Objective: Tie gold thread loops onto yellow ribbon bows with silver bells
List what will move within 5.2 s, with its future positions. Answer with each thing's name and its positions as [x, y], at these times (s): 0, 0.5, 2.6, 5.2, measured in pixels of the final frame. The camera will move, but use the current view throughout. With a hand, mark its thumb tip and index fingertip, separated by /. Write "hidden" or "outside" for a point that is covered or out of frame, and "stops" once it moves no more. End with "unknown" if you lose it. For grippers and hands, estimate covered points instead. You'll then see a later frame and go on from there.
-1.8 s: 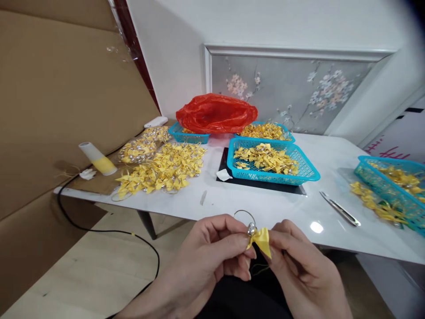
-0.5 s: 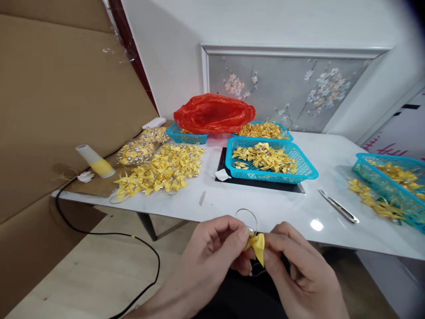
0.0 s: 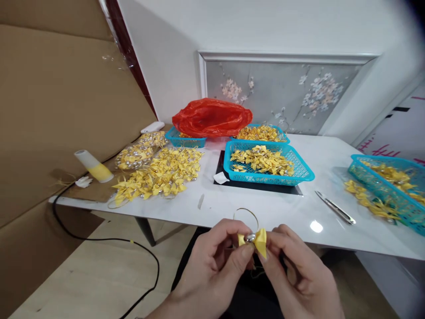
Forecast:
yellow ribbon bow with silver bell and gold loop: [254, 239] [252, 245] [232, 234] [248, 235]
thin gold thread: [256, 273] [253, 273] [246, 268] [251, 259]
left hand: [257, 248]/[254, 241] [257, 253]/[260, 240] [230, 241]/[237, 233] [233, 243]/[245, 247]
right hand: [261, 247]/[250, 241] [265, 247]/[253, 247] [264, 250]/[267, 262] [265, 250]/[256, 258]

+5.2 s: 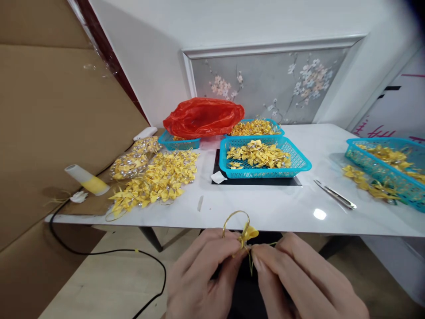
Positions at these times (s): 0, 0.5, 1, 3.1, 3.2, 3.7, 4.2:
yellow ribbon bow with silver bell and gold loop: [247, 236] [254, 239] [246, 249] [246, 266] [250, 268] [258, 270] [241, 233]
thin gold thread: [252, 261] [247, 271] [243, 281] hidden [296, 239] [265, 242] [258, 246]
left hand: [233, 245]/[245, 249] [234, 266]/[246, 257] [248, 259]/[246, 256] [250, 273]/[247, 255] [251, 272]/[248, 254] [261, 283]/[255, 248] [236, 230]/[241, 214]

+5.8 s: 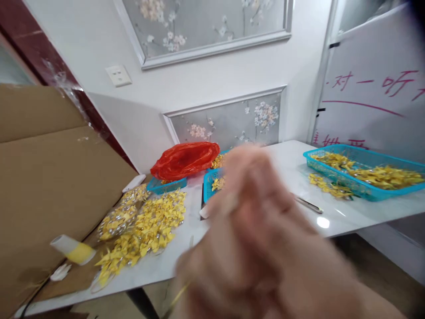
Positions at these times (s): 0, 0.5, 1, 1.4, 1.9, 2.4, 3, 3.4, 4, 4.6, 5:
yellow ribbon bow with silver bell and gold loop: hidden [229, 245] [229, 253] [226, 256] [224, 261] [225, 264] [226, 268] [224, 268] [223, 262] [224, 271] [226, 269]
thin gold thread: hidden hidden [238, 280] [235, 298] [232, 304] [231, 303] [231, 305] [232, 308] [226, 297] [242, 270] [233, 289]
right hand: [209, 213]/[153, 206] [235, 259]/[224, 276] [244, 257]/[229, 252] [250, 269]/[230, 263] [242, 270]/[229, 262] [244, 266]/[230, 259] [239, 267]/[228, 265] [239, 275]/[227, 269] [236, 274]/[224, 271] [273, 264]/[266, 270] [243, 252]/[243, 267]

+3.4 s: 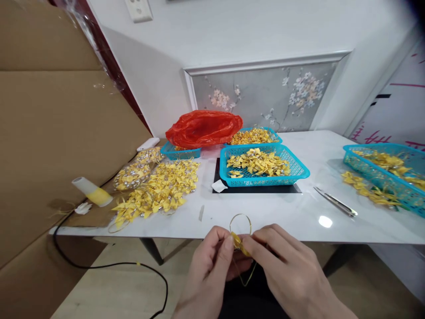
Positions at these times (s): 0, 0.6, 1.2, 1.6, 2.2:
thin gold thread: [246, 282] [240, 271] [271, 252] [249, 265] [263, 262]
left hand: [238, 235]/[240, 252] [246, 241]/[249, 253] [240, 245]/[245, 255] [239, 240]/[244, 250] [238, 237]/[243, 245]
right hand: [257, 253]/[242, 243] [253, 251]/[240, 245] [314, 255]/[313, 263] [265, 232]/[261, 246] [276, 241]/[277, 262]

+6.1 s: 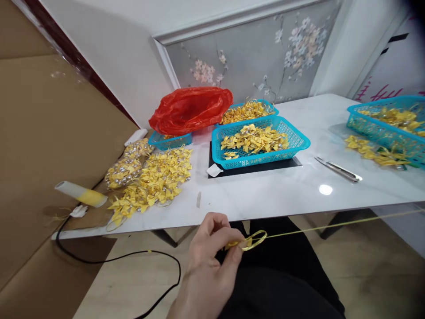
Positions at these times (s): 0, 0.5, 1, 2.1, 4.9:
yellow ribbon bow with silver bell and gold loop: [244, 243] [245, 256] [252, 261] [260, 258] [255, 252]
thin gold thread: hidden hidden [269, 250] [282, 261] [269, 276]
left hand: [239, 240]/[250, 251] [248, 251]/[251, 266] [265, 260]/[245, 236] [276, 262]/[257, 246] [253, 254]/[245, 254]

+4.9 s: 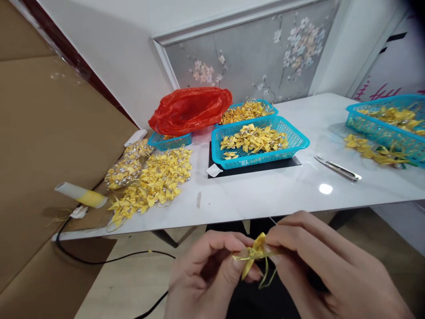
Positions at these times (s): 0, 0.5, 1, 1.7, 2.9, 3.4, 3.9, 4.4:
yellow ribbon bow with silver bell and gold loop: [255, 251] [246, 240] [244, 239] [246, 236] [245, 240] [247, 239] [245, 240] [243, 241]
thin gold thread: [269, 275] [267, 253] [266, 235] [258, 249] hidden [258, 250] [253, 261] [252, 259]
left hand: [253, 253]/[245, 253] [244, 235]/[240, 244] [242, 242]/[238, 237] [237, 245]/[240, 244] [236, 250]/[242, 249] [242, 245]/[239, 244] [235, 241]/[236, 246] [238, 242]/[238, 245]

